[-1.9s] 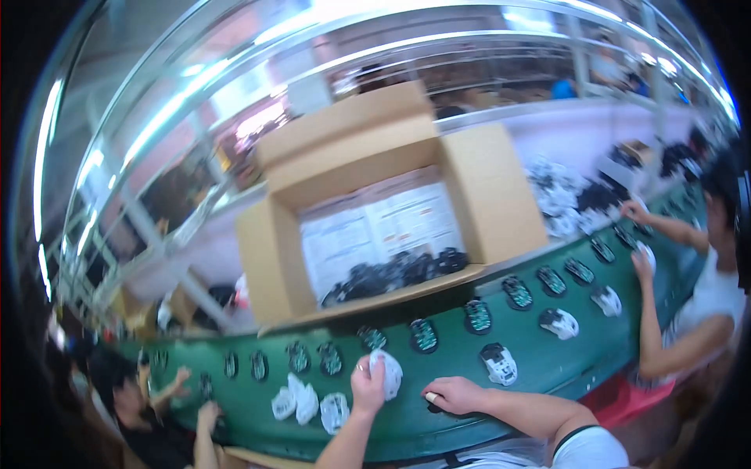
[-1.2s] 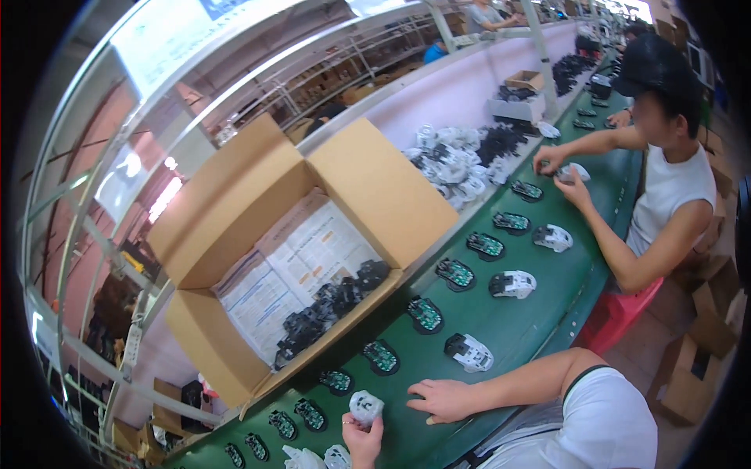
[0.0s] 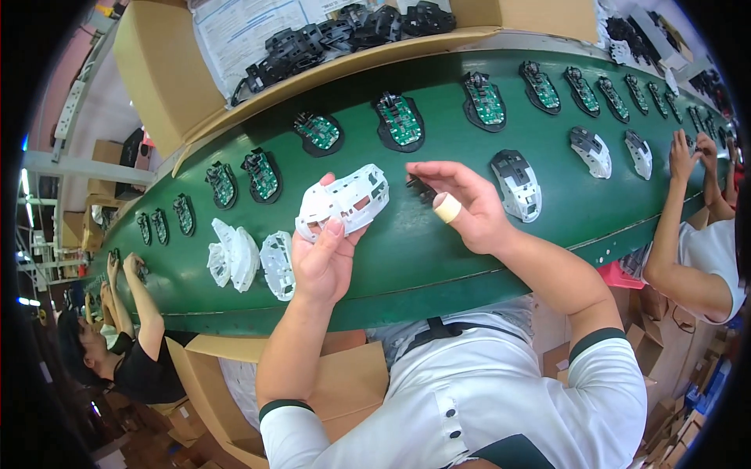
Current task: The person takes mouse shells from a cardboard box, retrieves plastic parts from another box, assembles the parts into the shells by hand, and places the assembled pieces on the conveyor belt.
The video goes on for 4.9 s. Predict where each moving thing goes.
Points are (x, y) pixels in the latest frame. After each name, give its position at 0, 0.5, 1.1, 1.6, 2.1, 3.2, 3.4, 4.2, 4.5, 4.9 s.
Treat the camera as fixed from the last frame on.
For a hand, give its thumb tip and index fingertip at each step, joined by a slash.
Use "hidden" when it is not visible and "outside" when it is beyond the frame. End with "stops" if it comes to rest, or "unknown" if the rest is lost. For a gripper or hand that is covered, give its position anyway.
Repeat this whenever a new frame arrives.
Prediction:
white mouse shell: (344, 204) (366, 213) (377, 224) (391, 250) (392, 237) (443, 217) (471, 208) stops
black plastic button part: (422, 189) (432, 189) (397, 215) (400, 255) (407, 253) (423, 202) (454, 188) stops
white mouse shell: (278, 265) (278, 265) (278, 265) (278, 265) (278, 265) (278, 265) (287, 260) (330, 236) (340, 229) (334, 235)
left hand: (336, 220)/(330, 176) (369, 233)/(351, 187) (398, 241)/(374, 194) (418, 248)/(399, 214) (410, 243)/(396, 207) (366, 228)/(348, 203) (342, 256)/(309, 226) (348, 241)/(354, 223) (355, 243)/(356, 223) (358, 247)/(359, 223)
right hand: (435, 199)/(417, 168) (455, 196)/(428, 163) (417, 241)/(413, 169) (436, 240)/(409, 219) (420, 234)/(408, 204) (437, 189)/(433, 185) (457, 166)/(451, 137) (340, 41)/(332, 39) (361, 47)/(360, 47) (364, 50)/(370, 45)

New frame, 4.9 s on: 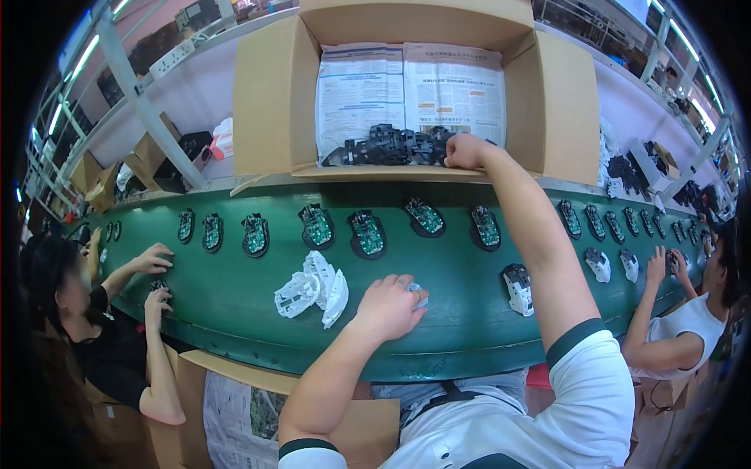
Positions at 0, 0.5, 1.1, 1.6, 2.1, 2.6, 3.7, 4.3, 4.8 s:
white mouse shell: (414, 294) (414, 293) (412, 290) (406, 286) (411, 292) (414, 306) (417, 317) (399, 324) (468, 301)
black plastic button part: hidden (450, 147) (461, 122) (444, 285) (458, 275) (430, 294) (437, 312) (418, 321) (461, 282)
white mouse shell: (334, 298) (334, 298) (334, 298) (334, 298) (334, 298) (334, 298) (334, 298) (334, 298) (320, 284)
left hand: (421, 311)/(423, 294) (418, 315)/(422, 290) (411, 303)/(418, 282) (395, 271)/(400, 252) (402, 285)/(408, 267) (409, 295)/(420, 289) (426, 326)/(428, 292) (412, 314)/(410, 312) (368, 299)/(370, 261)
right hand: (450, 163)/(453, 160) (449, 163)/(450, 159) (460, 131)/(467, 131) (459, 283)/(461, 263) (450, 298)/(455, 268) (435, 323)/(434, 281) (422, 329)/(428, 295) (418, 334)/(414, 321) (470, 273)/(473, 262)

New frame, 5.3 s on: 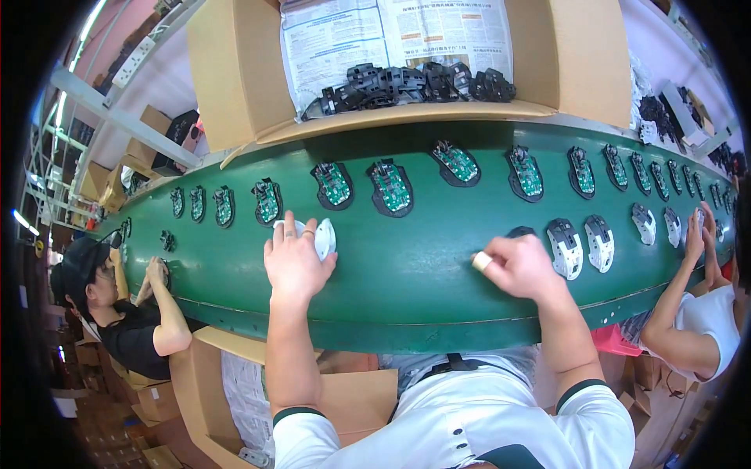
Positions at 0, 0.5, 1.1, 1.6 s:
white mouse shell: (324, 239) (384, 260) (387, 260) (370, 248)
black plastic button part: hidden hidden (449, 59) (440, 231)
white mouse shell: (277, 244) (283, 271) stops
left hand: (328, 257)/(306, 220) (365, 265)/(377, 239) (383, 271)/(387, 235) (368, 264)/(369, 228)
right hand: (480, 260)/(490, 258) (462, 166)/(463, 133) (447, 79)/(446, 64) (449, 249)/(441, 220)

